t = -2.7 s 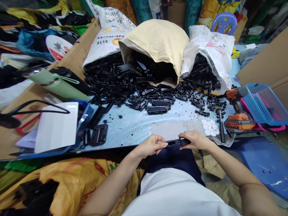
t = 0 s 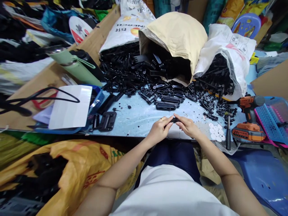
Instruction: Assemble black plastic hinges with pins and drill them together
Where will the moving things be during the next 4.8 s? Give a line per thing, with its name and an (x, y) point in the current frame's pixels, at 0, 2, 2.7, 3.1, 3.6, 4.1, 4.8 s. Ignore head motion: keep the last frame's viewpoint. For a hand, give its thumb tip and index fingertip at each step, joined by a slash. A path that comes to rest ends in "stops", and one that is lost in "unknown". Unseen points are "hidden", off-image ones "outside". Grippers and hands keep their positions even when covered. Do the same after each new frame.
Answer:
black plastic hinge assembly: (176, 120) (173, 130) (168, 130) (166, 131) (173, 128) (173, 128) (171, 131)
black plastic forked link arm: hidden (224, 96) (189, 136) (188, 135) (189, 133) (190, 136) (190, 136)
left hand: (172, 123)/(175, 117) (170, 131)/(173, 126) (179, 139)/(178, 128) (179, 138)/(176, 131) (141, 106)/(141, 103) (161, 118)/(161, 121) (162, 127)/(156, 123)
right hand: (175, 123)/(170, 114) (213, 102)/(211, 101) (185, 137)/(188, 134) (186, 136)/(189, 132) (189, 134)/(191, 131) (198, 100)/(195, 100) (188, 119)/(188, 118)

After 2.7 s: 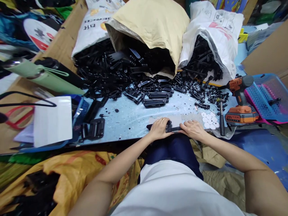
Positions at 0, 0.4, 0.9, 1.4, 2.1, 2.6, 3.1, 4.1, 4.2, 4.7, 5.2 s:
black plastic hinge assembly: (160, 126) (158, 127) (165, 123) (165, 123) (164, 127) (164, 128) (164, 128) (167, 126) stops
left hand: (173, 132)/(170, 123) (173, 132)/(169, 126) (129, 106)/(129, 103) (150, 116)/(151, 118) (154, 124)/(148, 120) (154, 129)/(156, 128) (154, 129)/(155, 128) (160, 126)/(162, 123) (161, 126)/(163, 123) (174, 131)/(173, 121) (174, 130)/(172, 121)
right hand: (178, 130)/(182, 127) (179, 128)/(181, 124) (183, 127)/(185, 122) (189, 89)/(186, 91) (180, 111)/(179, 110) (176, 126)/(177, 126) (175, 126)/(176, 128) (180, 120)/(179, 121) (178, 121)/(178, 123) (176, 128)/(173, 124) (180, 128)/(177, 119)

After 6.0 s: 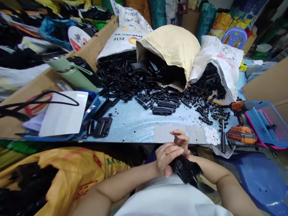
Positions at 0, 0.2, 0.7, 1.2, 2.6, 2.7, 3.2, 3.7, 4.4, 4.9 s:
black plastic hinge assembly: (185, 169) (172, 129) (165, 119) stops
black plastic hinge assembly: hidden hidden (156, 68) (178, 114) (180, 132) (180, 131) (175, 129) (174, 135) (172, 136) (167, 134)
small black plastic link: hidden hidden hidden hidden (162, 128) (165, 128) (170, 127) hidden hidden hidden
left hand: (169, 175)/(182, 152) (173, 140)/(172, 127) (158, 108)/(157, 102) (130, 99)/(129, 96) (163, 129)/(165, 125) (166, 130)/(167, 125) (170, 131)/(172, 124) (168, 134)/(173, 127) (168, 136)/(172, 133) (173, 135)/(175, 131)

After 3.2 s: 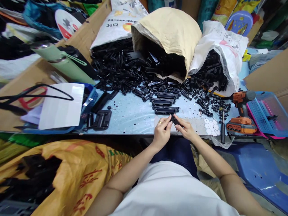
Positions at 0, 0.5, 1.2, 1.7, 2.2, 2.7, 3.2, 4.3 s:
black plastic hinge assembly: (176, 121) (175, 127) (172, 128) (167, 126) (166, 128) (176, 128) (174, 129) (171, 129)
black plastic forked link arm: hidden hidden hidden (188, 129) (187, 130) (187, 133) (190, 137) (190, 137)
left hand: (170, 123)/(173, 116) (169, 126)/(173, 120) (169, 128)/(172, 125) (174, 127)/(176, 123) (178, 135)/(176, 126) (188, 124)/(188, 117) (191, 96)/(191, 98) (164, 126)/(165, 124)
right hand: (176, 126)/(171, 114) (198, 96)/(197, 93) (214, 95)/(209, 94) (185, 130)/(187, 127) (183, 132)/(183, 130) (187, 133)/(187, 130) (202, 109)/(201, 108) (186, 120)/(187, 119)

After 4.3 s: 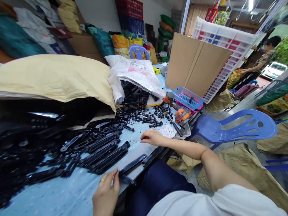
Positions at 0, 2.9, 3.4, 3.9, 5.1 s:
black plastic forked link arm: (152, 156) (152, 156) (152, 156) (152, 156) (150, 147)
right hand: (139, 143)/(140, 142) (145, 149)/(143, 148) (141, 142)/(140, 141) (143, 145)/(143, 144) (143, 154)/(137, 152)

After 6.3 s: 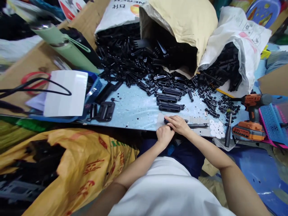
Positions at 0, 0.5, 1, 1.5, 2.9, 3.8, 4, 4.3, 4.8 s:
black plastic hinge assembly: (176, 122) (178, 123) (180, 140) (192, 171) (167, 114) stops
black plastic forked link arm: (197, 125) (191, 127) (191, 140) hidden hidden hidden hidden hidden hidden
black plastic hinge channel: hidden hidden hidden hidden (193, 95) (191, 127) (186, 123) (185, 124) (184, 120)
small black plastic link: hidden hidden hidden hidden hidden (177, 126) (176, 120) (179, 121) (179, 121)
left hand: (170, 127)/(167, 130) (174, 129)/(174, 126) (180, 131)/(171, 132) (180, 184)/(191, 154) (148, 86)/(145, 88) (173, 127)/(176, 126) (174, 123)/(178, 118) (178, 123)/(181, 116) (179, 126)/(182, 116)
right hand: (167, 125)/(163, 118) (185, 129)/(187, 120) (192, 145)/(198, 142) (193, 143)/(183, 130) (197, 105)/(198, 95) (193, 130)/(193, 122) (185, 127)/(184, 120) (187, 119)/(181, 112) (183, 125)/(181, 113)

